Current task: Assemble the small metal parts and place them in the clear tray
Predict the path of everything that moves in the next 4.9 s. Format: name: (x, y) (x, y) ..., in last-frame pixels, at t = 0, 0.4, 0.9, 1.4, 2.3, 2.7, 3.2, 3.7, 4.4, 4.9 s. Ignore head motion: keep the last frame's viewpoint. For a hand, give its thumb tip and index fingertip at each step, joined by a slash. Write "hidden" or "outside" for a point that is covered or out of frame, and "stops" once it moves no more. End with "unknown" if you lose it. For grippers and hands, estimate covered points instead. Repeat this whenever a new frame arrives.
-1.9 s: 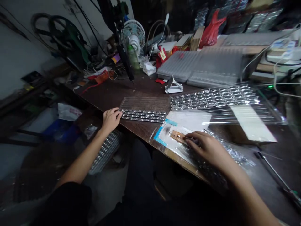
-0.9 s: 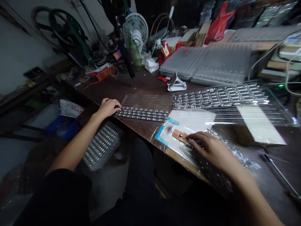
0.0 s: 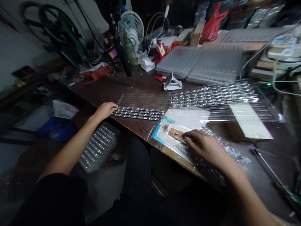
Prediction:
small shiny metal part: hidden hidden (172, 107) (175, 132) (171, 125) (172, 129) (173, 130) (181, 133) (173, 123) (161, 107)
left hand: (116, 108)/(117, 109) (153, 107)/(154, 107) (172, 110)/(172, 110) (172, 129)/(176, 129) (169, 127)/(173, 126) (170, 129)/(173, 128) (171, 129)/(173, 128) (179, 134)/(180, 133) (169, 124)/(171, 124) (160, 106)/(161, 106)
right hand: (184, 137)/(181, 136) (188, 142)/(185, 143) (191, 142)/(185, 140) (183, 140)/(181, 141) (181, 133)/(176, 133) (177, 135)/(173, 135) (174, 135)/(172, 135) (187, 141)/(186, 143) (182, 132)/(177, 131) (176, 135)/(171, 133)

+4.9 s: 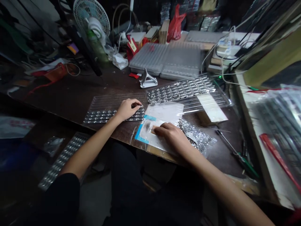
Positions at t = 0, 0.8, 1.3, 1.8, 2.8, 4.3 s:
small shiny metal part: hidden hidden (155, 122) (155, 123) (158, 128) (159, 130)
left hand: (140, 105)/(142, 105) (155, 104)/(155, 104) (157, 124)/(155, 122) (156, 124)/(157, 122) (157, 128)/(158, 127) (158, 131)/(159, 131)
right hand: (159, 132)/(155, 131) (173, 135)/(169, 134) (174, 135)/(170, 134) (173, 135)/(170, 134) (169, 123)/(163, 124) (163, 125)/(161, 126)

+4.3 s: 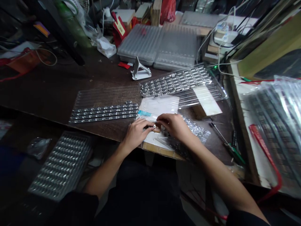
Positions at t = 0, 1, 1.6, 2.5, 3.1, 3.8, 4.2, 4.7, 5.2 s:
small shiny metal part: (154, 126) (150, 124) (155, 123) (160, 125) (160, 125) (137, 99) (133, 101) hidden hidden
small shiny metal part: hidden hidden hidden hidden hidden hidden hidden (155, 93) (154, 116)
left hand: (154, 128)/(154, 127) (148, 124)/(149, 122) (153, 124)/(153, 122) (159, 127)/(158, 127) (158, 126)/(156, 127) (134, 99)/(137, 98) (132, 100)/(134, 100) (154, 96)/(156, 94) (151, 116)/(153, 115)
right hand: (159, 121)/(156, 122) (154, 128)/(152, 127) (163, 127)/(163, 125) (167, 122)/(161, 122) (167, 122)/(159, 122) (153, 128)/(150, 129) (153, 130)/(150, 131) (169, 128)/(166, 129) (172, 126)/(171, 126)

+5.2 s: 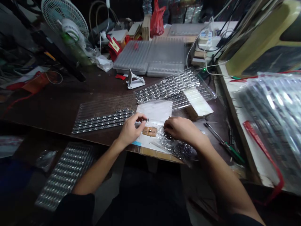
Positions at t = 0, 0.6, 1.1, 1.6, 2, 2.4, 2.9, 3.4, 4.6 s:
small shiny metal part: (147, 120) (149, 130) (142, 128) (144, 129) (150, 127) (155, 128) (150, 125) (131, 118) (127, 108)
left hand: (144, 121)/(146, 119) (146, 131)/(148, 130) (140, 128)/(142, 127) (142, 130)/(143, 128) (148, 129)/(147, 128) (152, 130)/(152, 130) (147, 127)/(148, 126) (128, 120)/(129, 118) (127, 108)/(127, 109)
right hand: (166, 129)/(166, 129) (164, 130)/(161, 131) (150, 129)/(145, 129) (149, 133)/(144, 132) (160, 126)/(159, 125) (162, 128)/(160, 127) (158, 127)/(157, 128) (156, 128)/(154, 128) (150, 132)/(145, 131)

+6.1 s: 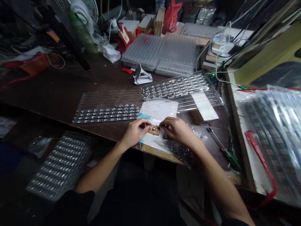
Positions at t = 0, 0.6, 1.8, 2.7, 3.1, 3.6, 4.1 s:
small shiny metal part: (151, 124) (153, 129) (159, 129) (158, 127) (141, 110) (136, 104) hidden
left hand: (149, 126)/(151, 125) (151, 129)/(154, 129) (157, 129)/(158, 128) (156, 129)/(156, 130) (139, 112)/(142, 108) (134, 104)/(137, 103) (156, 98)/(159, 98)
right hand: (162, 127)/(159, 127) (159, 127)/(156, 126) (171, 127)/(171, 130) (164, 125)/(160, 125) (155, 130)/(151, 131) (156, 131)/(151, 129) (169, 132)/(166, 134)

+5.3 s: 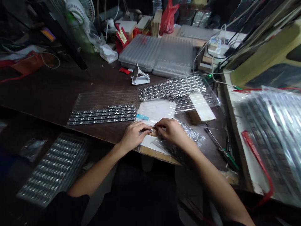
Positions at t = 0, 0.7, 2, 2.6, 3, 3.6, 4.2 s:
small shiny metal part: (151, 130) (147, 127) (133, 106) (131, 103) (132, 103) hidden hidden
left hand: (149, 131)/(151, 130) (145, 128)/(146, 126) (129, 109)/(133, 106) (129, 104)/(132, 103) (131, 103)/(131, 103) (143, 100)/(143, 101) (173, 98)/(173, 98)
right hand: (159, 128)/(153, 127) (151, 132)/(150, 132) (155, 133)/(149, 132) (150, 134)/(146, 134) (153, 132)/(149, 131) (164, 135)/(161, 137) (163, 131)/(158, 130)

